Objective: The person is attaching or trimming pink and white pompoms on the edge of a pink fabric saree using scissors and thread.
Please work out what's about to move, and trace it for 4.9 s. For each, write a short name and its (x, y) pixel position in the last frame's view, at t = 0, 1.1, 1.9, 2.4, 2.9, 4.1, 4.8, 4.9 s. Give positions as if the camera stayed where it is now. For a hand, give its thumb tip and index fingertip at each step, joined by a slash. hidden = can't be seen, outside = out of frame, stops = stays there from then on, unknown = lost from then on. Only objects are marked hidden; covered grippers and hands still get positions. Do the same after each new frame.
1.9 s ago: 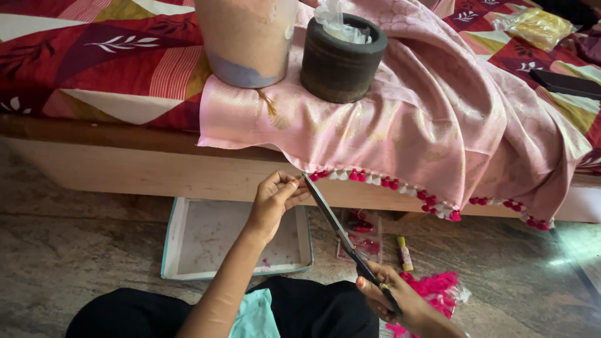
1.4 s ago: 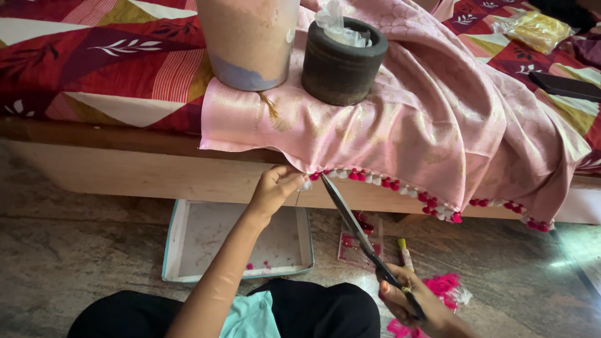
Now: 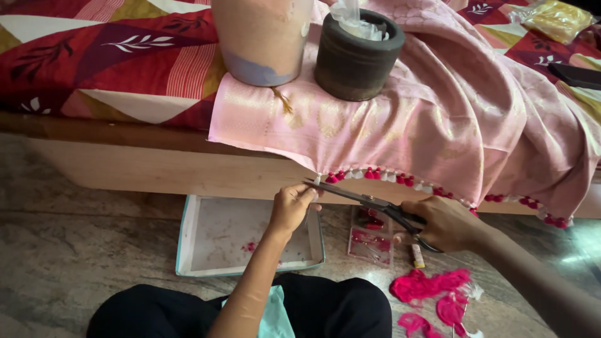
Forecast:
large black-handled scissors: (377, 204) (388, 209) (385, 210) (380, 272) hidden hidden hidden hidden
pink saree with tassels: (430, 120) (429, 119) (426, 118) (417, 120) stops
white thread offcut: hidden hidden (320, 195) (294, 206) (283, 215) (267, 226) hidden hidden
left hand: (314, 188)/(321, 192) (318, 190)/(327, 194) (318, 189)/(324, 192) (294, 198)/(302, 201) (280, 207)/(289, 213) (259, 216)/(256, 212) (307, 174)/(310, 172) (307, 175)/(311, 173)
right hand: (395, 241)/(411, 221) (398, 250)/(418, 224) (399, 251)/(418, 229) (378, 302)/(383, 282) unknown

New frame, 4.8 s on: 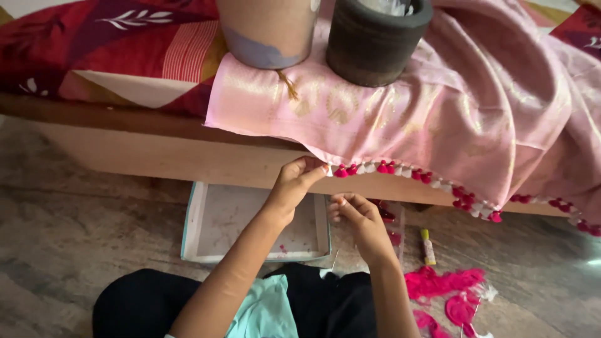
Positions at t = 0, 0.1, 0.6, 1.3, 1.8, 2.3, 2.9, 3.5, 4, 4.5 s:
left hand: (324, 167)/(328, 165) (325, 168)/(329, 166) (328, 176)/(334, 170) (335, 169)/(338, 166) (292, 155)/(327, 152) (322, 157)/(339, 158) (333, 165)/(341, 168) (351, 170)/(353, 168) (365, 167)/(370, 170) (358, 169)/(366, 170)
right hand: (341, 200)/(333, 201) (341, 196)/(333, 193) (335, 186)/(332, 182) (344, 180)/(353, 167) (446, 179)/(420, 168) (525, 192)/(513, 172) (507, 192)/(497, 174) (505, 191)/(499, 179) stops

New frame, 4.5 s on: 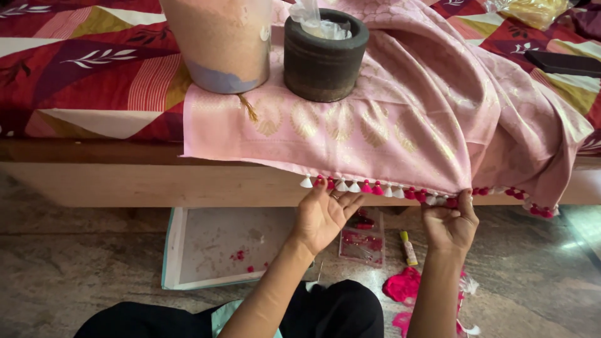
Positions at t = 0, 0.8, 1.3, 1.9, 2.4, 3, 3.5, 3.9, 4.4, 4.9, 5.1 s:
pink saree with tassels: (404, 124) (404, 122) (396, 123) (372, 133) (399, 146) stops
white thread tassel with needle: (470, 330) (470, 330) (470, 330) (470, 330) (470, 330) (470, 330) (468, 306) (411, 282) (310, 318) (281, 311) (277, 298)
left hand: (328, 185)/(336, 185) (296, 174)/(303, 173) (297, 175)/(303, 174) (299, 184)/(300, 180) (337, 315)/(339, 314) outside outside outside/(336, 332) (324, 260)/(332, 251) (311, 252)/(311, 253) (306, 244)/(312, 246)
right hand: (470, 190)/(465, 179) (469, 188)/(462, 176) (466, 186)/(458, 175) (449, 197)/(442, 192) (406, 309)/(406, 309) (457, 333)/(461, 334) (447, 324)/(451, 330) (419, 278)/(418, 273) (361, 247)/(358, 242) (340, 241)/(337, 239) (340, 239)/(338, 237)

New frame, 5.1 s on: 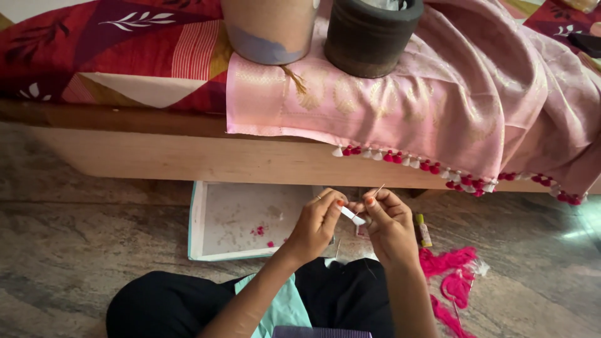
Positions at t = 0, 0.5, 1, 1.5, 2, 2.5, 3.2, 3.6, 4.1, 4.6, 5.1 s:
white thread tassel with needle: (352, 216) (349, 202) (318, 205) (323, 182) hidden hidden hidden hidden hidden (320, 179) (332, 166)
left hand: (341, 200)/(344, 204) (321, 176)/(325, 178) (321, 149)/(322, 148) (322, 158)/(324, 161) (323, 157)/(327, 159) (324, 156)/(326, 160) (323, 157)/(324, 164) (324, 157)/(325, 165) (324, 156)/(326, 164) (320, 154)/(323, 160) (323, 157)/(326, 159)
right hand: (370, 199)/(368, 198) (368, 193)/(365, 192) (326, 193)/(325, 186) (329, 177)/(327, 174) (330, 171)/(329, 166) (330, 172)/(329, 167) (329, 173)/(328, 169) (332, 172)/(330, 169) (331, 170)/(329, 166) (327, 170)/(325, 167) (337, 174)/(342, 170)

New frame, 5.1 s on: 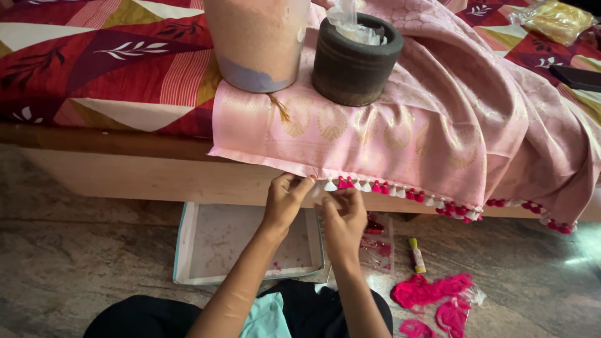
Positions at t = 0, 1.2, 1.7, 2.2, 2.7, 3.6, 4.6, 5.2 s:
pink saree with tassels: (428, 126) (424, 130) (424, 130) (423, 128) (422, 126) (419, 126) (419, 139) (419, 139)
white thread tassel with needle: (316, 191) hidden hidden hidden (314, 196) (323, 188) (329, 178) (329, 178)
left hand: (312, 178)/(315, 180) (320, 181)/(333, 175) (319, 184)/(332, 181) (321, 181)/(330, 181) (316, 180)/(331, 174) (314, 180)/(324, 171) (299, 293)/(307, 267) (295, 287)/(298, 277)
right hand: (326, 195)/(330, 191) (335, 172)/(333, 168) (334, 164)/(332, 161) (332, 165)/(330, 163) (333, 163)/(332, 161) (350, 187)/(351, 186) (399, 326)/(402, 324) (329, 260)/(337, 256)

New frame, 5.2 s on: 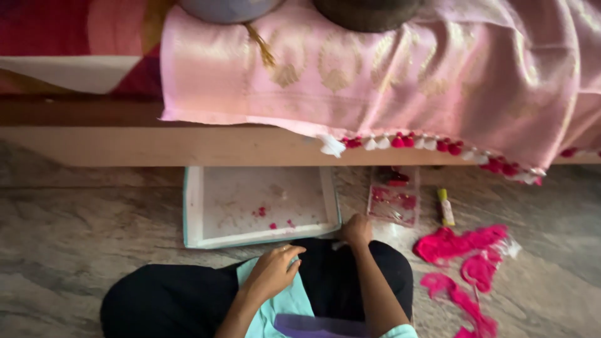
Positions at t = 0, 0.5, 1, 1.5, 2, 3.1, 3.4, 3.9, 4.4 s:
pink saree with tassels: (460, 70) (460, 70) (460, 70) (460, 70) (460, 70) (478, 60) (477, 56) (479, 59) (479, 64)
white thread tassel with needle: (331, 146) (331, 146) (331, 146) (331, 146) (331, 146) (331, 146) (319, 138) (314, 157) (313, 166)
white thread tassel with needle: (338, 245) (351, 242) (326, 282) (321, 311) (306, 308) (341, 298) (352, 287) (349, 276) (345, 275)
left hand: (299, 262)/(303, 250) (301, 259)/(304, 248) (311, 247)/(320, 225) (319, 258)/(323, 253) (304, 247)/(322, 250) (285, 139)/(287, 132) (309, 117)/(308, 122) (316, 136)/(316, 134) (314, 148)/(313, 147)
right hand: (342, 224)/(350, 220) (364, 221)/(369, 213) (346, 234)/(348, 227) (344, 244)/(348, 237) (347, 250)/(353, 243) (381, 256)/(387, 248) (380, 252)/(386, 246) (370, 249)/(375, 246) (360, 249)/(363, 244)

